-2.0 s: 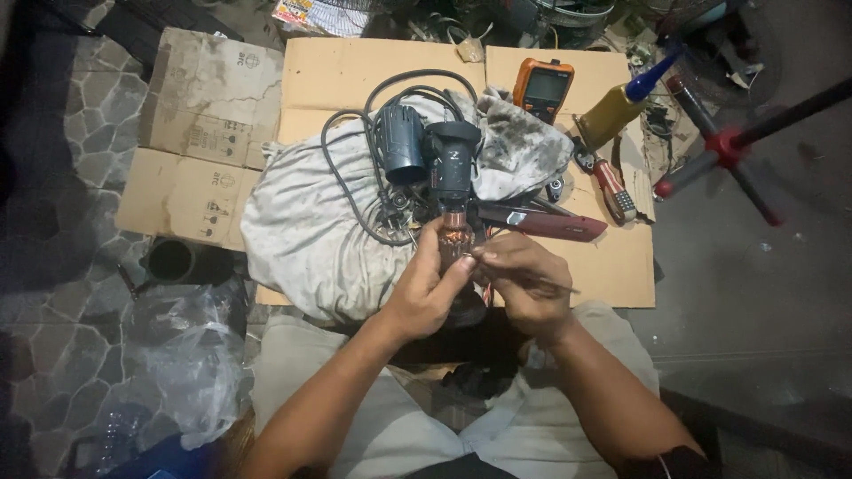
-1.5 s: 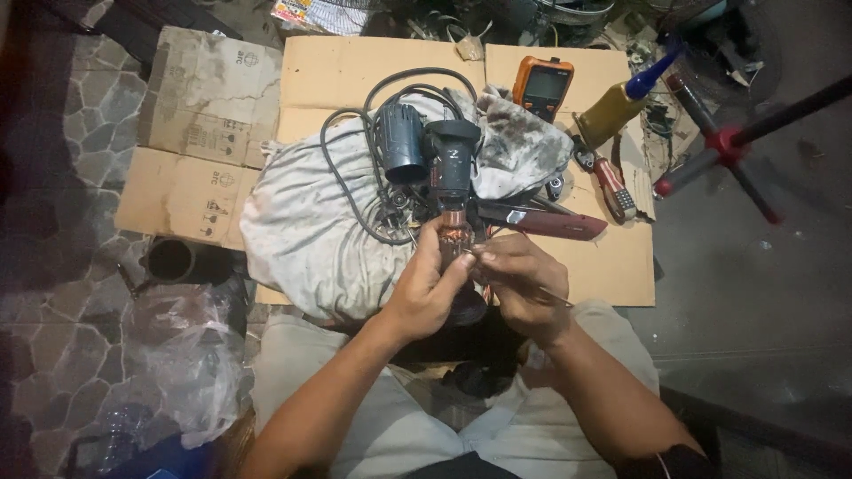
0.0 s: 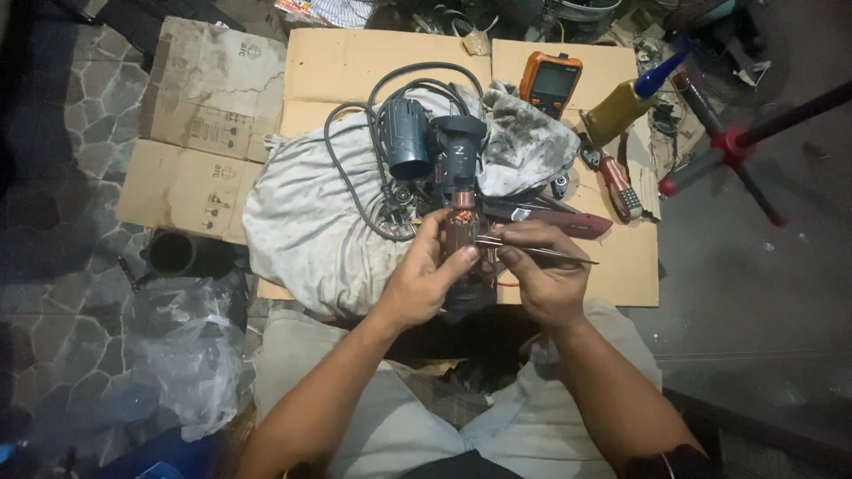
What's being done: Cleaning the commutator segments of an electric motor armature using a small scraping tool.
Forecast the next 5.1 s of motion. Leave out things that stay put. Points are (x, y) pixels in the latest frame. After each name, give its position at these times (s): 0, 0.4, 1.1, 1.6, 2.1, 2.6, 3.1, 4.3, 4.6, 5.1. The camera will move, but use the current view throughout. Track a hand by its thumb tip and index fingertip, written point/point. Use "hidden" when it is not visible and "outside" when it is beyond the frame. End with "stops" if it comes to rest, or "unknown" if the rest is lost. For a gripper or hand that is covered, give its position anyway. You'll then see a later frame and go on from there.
thin metal scraping tool: (535, 250) (529, 258) (522, 265) (527, 259) (524, 260) (526, 272) (526, 278) (519, 264) (520, 268) (520, 274)
right hand: (498, 249)/(506, 239) (492, 252)/(498, 246) (484, 259)/(489, 250) (490, 258)/(490, 248) (486, 254)/(480, 243) (484, 257)/(479, 249) (482, 254)/(481, 249) (484, 252)/(481, 244) (480, 256)/(477, 247) (478, 258)/(477, 247)

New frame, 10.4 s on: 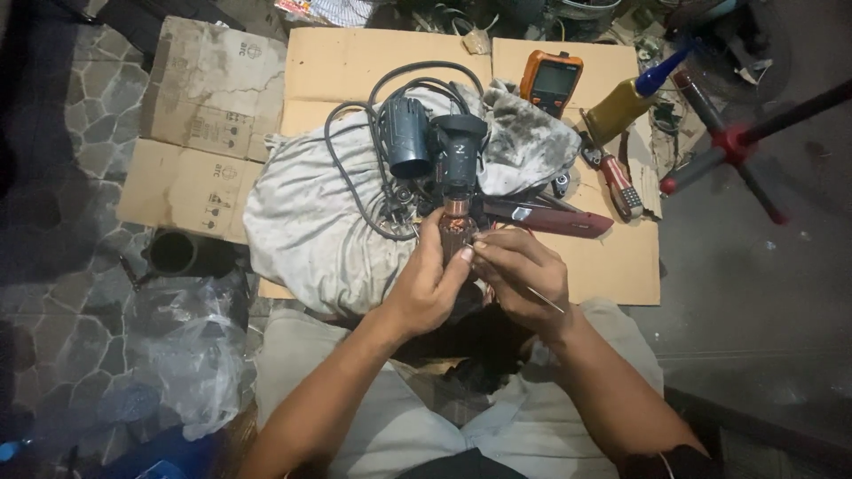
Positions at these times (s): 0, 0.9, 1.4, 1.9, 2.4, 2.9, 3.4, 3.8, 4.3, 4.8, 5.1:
thin metal scraping tool: (515, 281) (519, 275) (520, 266) (530, 261) (530, 247) (529, 254) (524, 250) (523, 255) (523, 257) (525, 264) (524, 265)
right hand: (475, 257)/(475, 250) (479, 260)/(478, 252) (483, 261)/(478, 253) (493, 256)/(489, 243) (506, 262)/(495, 234) (517, 258)/(491, 230) (500, 259)/(505, 246) (492, 259)/(498, 249) (493, 262)/(499, 253) (490, 269)/(498, 261) (489, 268)/(495, 262)

